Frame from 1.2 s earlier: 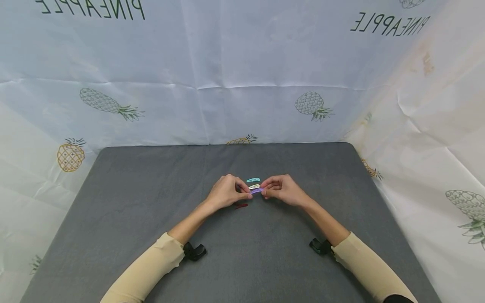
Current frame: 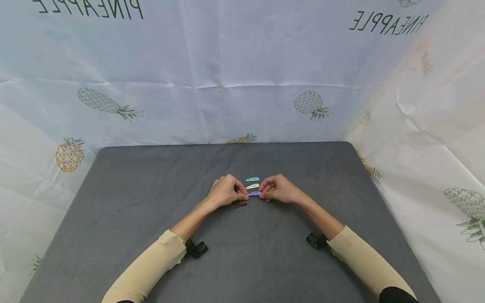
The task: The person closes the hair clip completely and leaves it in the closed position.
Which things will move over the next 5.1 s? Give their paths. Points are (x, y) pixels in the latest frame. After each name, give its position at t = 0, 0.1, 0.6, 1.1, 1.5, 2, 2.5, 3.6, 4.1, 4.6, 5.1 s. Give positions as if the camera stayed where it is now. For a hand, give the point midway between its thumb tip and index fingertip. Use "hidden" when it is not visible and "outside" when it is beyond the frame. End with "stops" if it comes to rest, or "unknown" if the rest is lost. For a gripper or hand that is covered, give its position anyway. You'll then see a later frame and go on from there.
left hand: (248, 198) (248, 199) (248, 198) (248, 199) (248, 198) (248, 198) (245, 196) (230, 185) stops
right hand: (260, 197) (260, 197) (259, 197) (259, 197) (259, 197) (258, 196) (252, 193) (238, 187) stops

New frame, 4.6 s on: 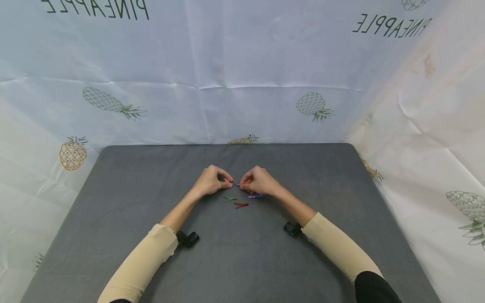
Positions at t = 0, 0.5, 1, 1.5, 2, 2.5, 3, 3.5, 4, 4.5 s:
pink snap hair clip: (236, 184) (235, 183) (237, 178) (238, 176) (238, 175) (239, 173) (239, 172) (238, 175) stops
left hand: (232, 185) (231, 185) (232, 181) (233, 178) (233, 177) (234, 175) (233, 175) (232, 177) stops
right hand: (240, 188) (241, 186) (241, 179) (242, 178) (242, 176) (243, 173) (244, 173) (243, 176) stops

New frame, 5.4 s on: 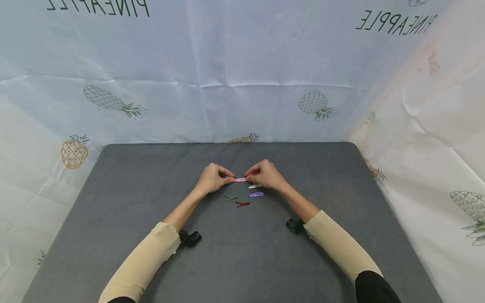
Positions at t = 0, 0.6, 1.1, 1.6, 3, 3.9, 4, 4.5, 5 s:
green snap hair clip: (231, 198) (231, 198) (231, 198) (231, 198) (231, 198) (230, 194) (230, 191) (229, 182) (233, 180)
left hand: (234, 179) (232, 181) (229, 183) (227, 187) (224, 200) (224, 197) (223, 195) (225, 186) (227, 184)
right hand: (245, 179) (243, 180) (240, 182) (237, 187) (236, 200) (234, 195) (234, 192) (234, 185) (236, 183)

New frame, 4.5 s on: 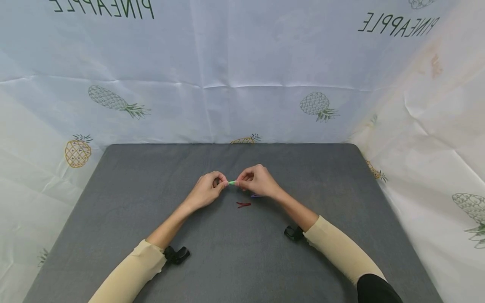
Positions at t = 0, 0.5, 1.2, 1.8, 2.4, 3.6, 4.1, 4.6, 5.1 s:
green snap hair clip: (231, 183) (234, 181) (237, 180) (237, 179) (238, 178) (242, 180) (241, 183) stops
right hand: (235, 186) (238, 183) (240, 183) (240, 180) (242, 180) (246, 183) (247, 185) stops

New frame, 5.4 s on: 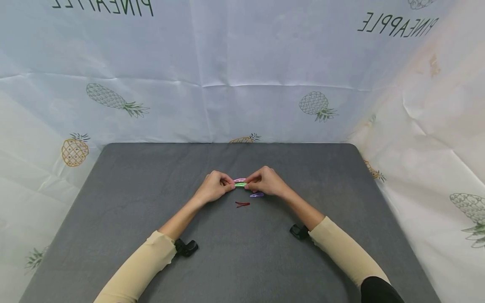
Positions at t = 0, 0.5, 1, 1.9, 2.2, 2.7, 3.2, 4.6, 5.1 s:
red snap hair clip: (242, 204) (242, 204) (242, 204) (242, 204) (242, 204) (242, 204) (242, 204) (242, 198) (243, 194)
left hand: (233, 188) (233, 188) (233, 188) (234, 194) (235, 199) (235, 204) (235, 205) (236, 203) (239, 202)
right hand: (244, 186) (244, 187) (244, 187) (244, 190) (243, 194) (245, 202) (247, 207) (247, 199) (246, 195)

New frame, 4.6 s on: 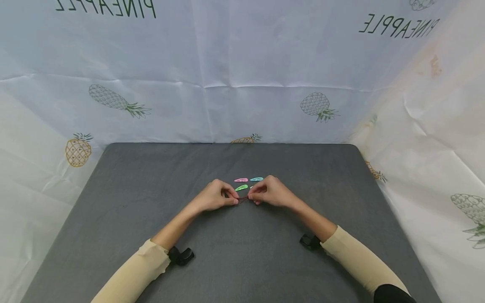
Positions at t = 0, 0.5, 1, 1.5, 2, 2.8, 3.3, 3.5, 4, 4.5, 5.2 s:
red snap hair clip: (243, 198) (244, 194) (243, 192) (242, 193) (242, 192) (242, 189) (241, 186) (241, 186) (241, 186) (241, 189) (241, 192)
left hand: (237, 203) (240, 202) (239, 197) (238, 196) (238, 196) (237, 193) (235, 190) (235, 190) (235, 190) (235, 193) (235, 197)
right hand: (249, 200) (247, 195) (247, 193) (246, 195) (246, 194) (246, 191) (245, 189) (245, 189) (245, 189) (245, 191) (245, 194)

